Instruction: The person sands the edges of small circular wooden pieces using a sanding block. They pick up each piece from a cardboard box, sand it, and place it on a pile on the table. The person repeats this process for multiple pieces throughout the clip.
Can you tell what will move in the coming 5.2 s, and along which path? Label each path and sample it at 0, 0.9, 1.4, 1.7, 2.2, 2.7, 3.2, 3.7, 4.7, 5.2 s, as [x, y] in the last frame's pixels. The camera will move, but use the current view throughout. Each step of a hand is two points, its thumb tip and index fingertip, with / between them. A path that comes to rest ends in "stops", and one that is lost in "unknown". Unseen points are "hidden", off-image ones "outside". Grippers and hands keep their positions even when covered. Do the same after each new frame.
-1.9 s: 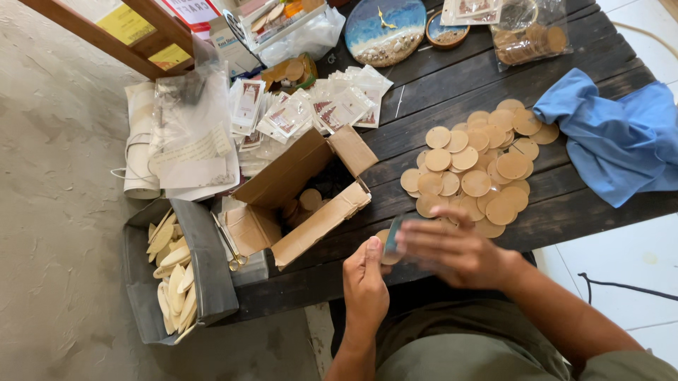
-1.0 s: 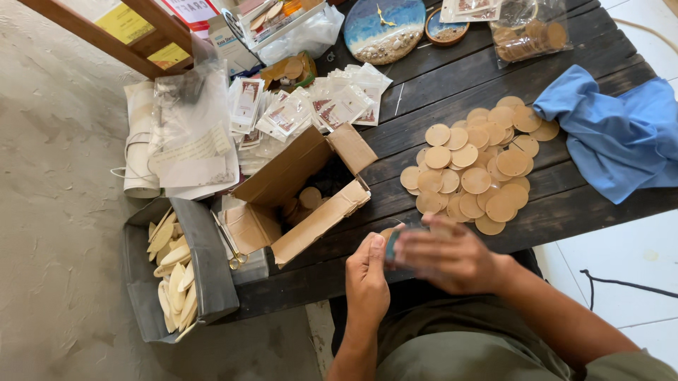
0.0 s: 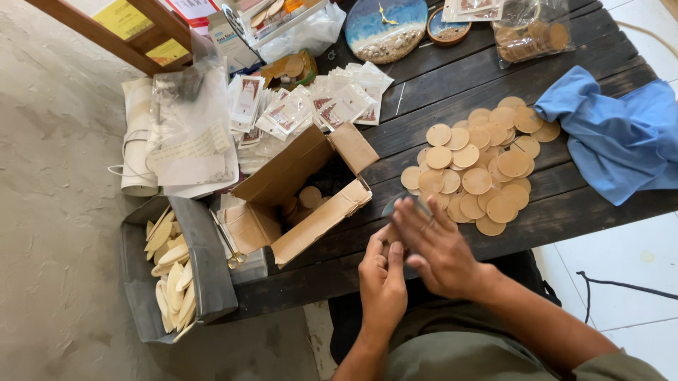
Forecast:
folded blue-backed sandpaper: [403, 212] [424, 188] [433, 201] [396, 224] [399, 201] [387, 217] [392, 228] [402, 220] [404, 246] [403, 239]
left hand: [398, 242]/[402, 223] [398, 244]/[378, 208] [381, 233]/[395, 226] [397, 241]/[399, 233] [404, 244]/[403, 222] [401, 245]/[403, 228] [397, 245]/[402, 231] [390, 241]/[384, 216] [383, 242]/[381, 219] [380, 243]/[380, 222]
right hand: [410, 260]/[396, 215] [440, 207]/[421, 178] [452, 224]/[429, 190] [407, 255]/[386, 227] [415, 231]/[390, 207] [407, 244]/[382, 223] [409, 255]/[385, 235] [418, 245]/[393, 223] [428, 264]/[399, 259] [432, 252]/[403, 247]

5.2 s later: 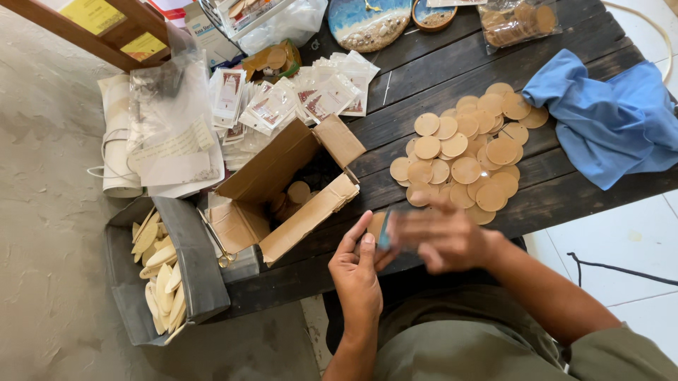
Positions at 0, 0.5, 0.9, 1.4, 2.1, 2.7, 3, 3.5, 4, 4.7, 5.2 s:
folded blue-backed sandpaper: [392, 231] [438, 237] [436, 277] [444, 217] [422, 241] [411, 246] [410, 249] [414, 242] [439, 204] [469, 192] [367, 214]
round wooden disc: [379, 229] [382, 227] [392, 226] [390, 234] [389, 227] [388, 236] [383, 239] [387, 241] [392, 238] [411, 140] [411, 140]
open cardboard box: [290, 190] [290, 190] [290, 190] [290, 190] [290, 190] [290, 190] [290, 190] [290, 190] [290, 190] [290, 190] [306, 219]
left hand: [370, 235]/[369, 215] [368, 235]/[369, 215] [398, 236]/[388, 215] [377, 231]/[378, 215] [376, 226]/[381, 219] [374, 225]/[382, 213] [365, 236]/[364, 221] [376, 236]/[381, 232] [376, 234]/[377, 220] [325, 216]/[328, 226] [297, 241]/[303, 237]
right hand: [422, 243]/[393, 239] [435, 210]/[439, 203] [405, 233]/[409, 249] [446, 208]/[458, 184] [452, 257]/[446, 244] [414, 256]/[396, 249] [416, 270]/[390, 259] [422, 259]/[398, 248] [436, 208]/[423, 188] [485, 199]/[449, 179] [374, 224]/[361, 223]

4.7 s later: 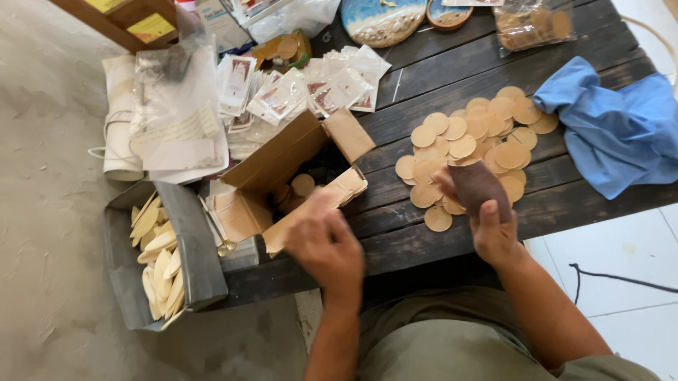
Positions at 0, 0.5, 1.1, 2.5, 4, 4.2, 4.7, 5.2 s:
folded blue-backed sandpaper: [480, 190] [374, 208] [369, 199] [397, 241] [403, 225] [404, 237] [413, 203] [419, 215]
open cardboard box: [295, 185] [311, 211] [301, 191] [291, 186] stops
left hand: [334, 207]/[335, 218] [302, 232]/[308, 228] [312, 190]/[314, 189] [376, 230]/[381, 221] [383, 234]/[383, 237] [382, 235]/[383, 239] [381, 234]/[379, 236] [388, 230]/[381, 221]
right hand: [496, 198]/[460, 177] [381, 218]/[367, 217] [375, 209]/[355, 214] [407, 261]/[382, 259] [431, 239]/[397, 235] [423, 250]/[390, 245] [421, 220]/[409, 214] [422, 237]/[416, 230]

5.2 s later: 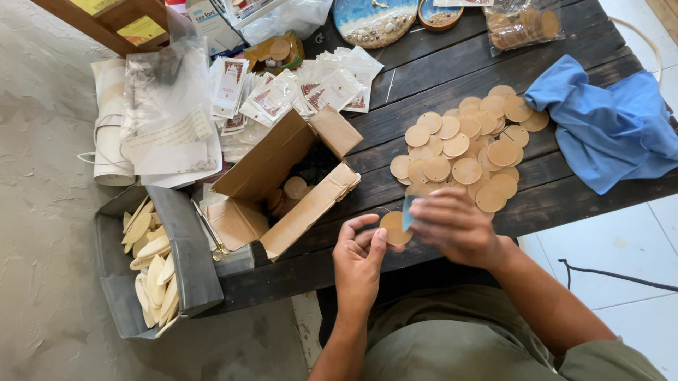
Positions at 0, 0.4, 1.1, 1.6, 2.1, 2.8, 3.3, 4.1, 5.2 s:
folded blue-backed sandpaper: [415, 214] [407, 227] [401, 218] [399, 220] [395, 228] [399, 224] [391, 240] [390, 244] [396, 236]
round wooden disc: [395, 228] [390, 224] [387, 233] [384, 236] [380, 239] [384, 239] [379, 242] [382, 226] [382, 243]
left hand: [384, 230]/[377, 220] [383, 231]/[397, 216] [377, 227]/[389, 227] [372, 227]/[386, 229] [367, 225]/[382, 231] [370, 224]/[383, 230] [370, 225]/[381, 233] [374, 230]/[386, 221] [371, 225]/[381, 219]
right hand: [418, 236]/[412, 228] [414, 248]/[395, 239] [409, 242]/[394, 232] [407, 246]/[393, 235] [402, 250]/[388, 243] [403, 249]/[389, 241] [398, 258]/[387, 253] [401, 271]/[384, 263] [404, 256]/[389, 251]

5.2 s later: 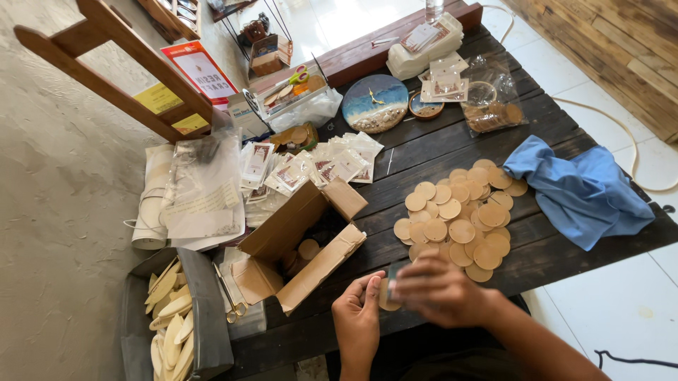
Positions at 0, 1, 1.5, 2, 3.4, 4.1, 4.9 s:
folded blue-backed sandpaper: [398, 285] [392, 288] [389, 283] [396, 275] [396, 289] [396, 282] [401, 255]
round wooden disc: [388, 295] [383, 291] [379, 288] [386, 286] [391, 273] [390, 274] [392, 284]
right hand: [407, 303]/[393, 298] [401, 313]/[386, 305] [401, 303]/[389, 296] [403, 295]/[391, 288] [402, 307]/[391, 300] [403, 309]/[389, 301] [412, 273]/[401, 262]

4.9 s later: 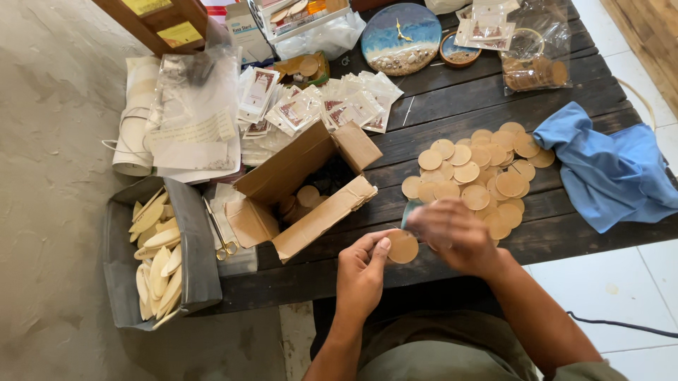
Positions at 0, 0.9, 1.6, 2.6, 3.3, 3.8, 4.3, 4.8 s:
folded blue-backed sandpaper: [415, 217] [408, 218] [394, 225] [404, 219] [397, 225] [395, 221] [396, 209] [459, 193]
round wooden disc: [400, 246] [397, 235] hidden [395, 226] [394, 240] [396, 236] [399, 233] [403, 224]
left hand: [388, 240]/[401, 233] [391, 242]/[395, 226] [385, 238]/[392, 230] [395, 241]/[387, 212] [400, 250]/[395, 224] [398, 250]/[402, 231] [399, 247]/[393, 217] [393, 231]/[390, 212]
right hand: [425, 237]/[414, 224] [405, 258]/[402, 209] [401, 259]/[388, 224] [424, 249]/[398, 221] [421, 257]/[388, 233] [415, 251]/[383, 229] [417, 233]/[388, 209] [475, 204]/[456, 186]

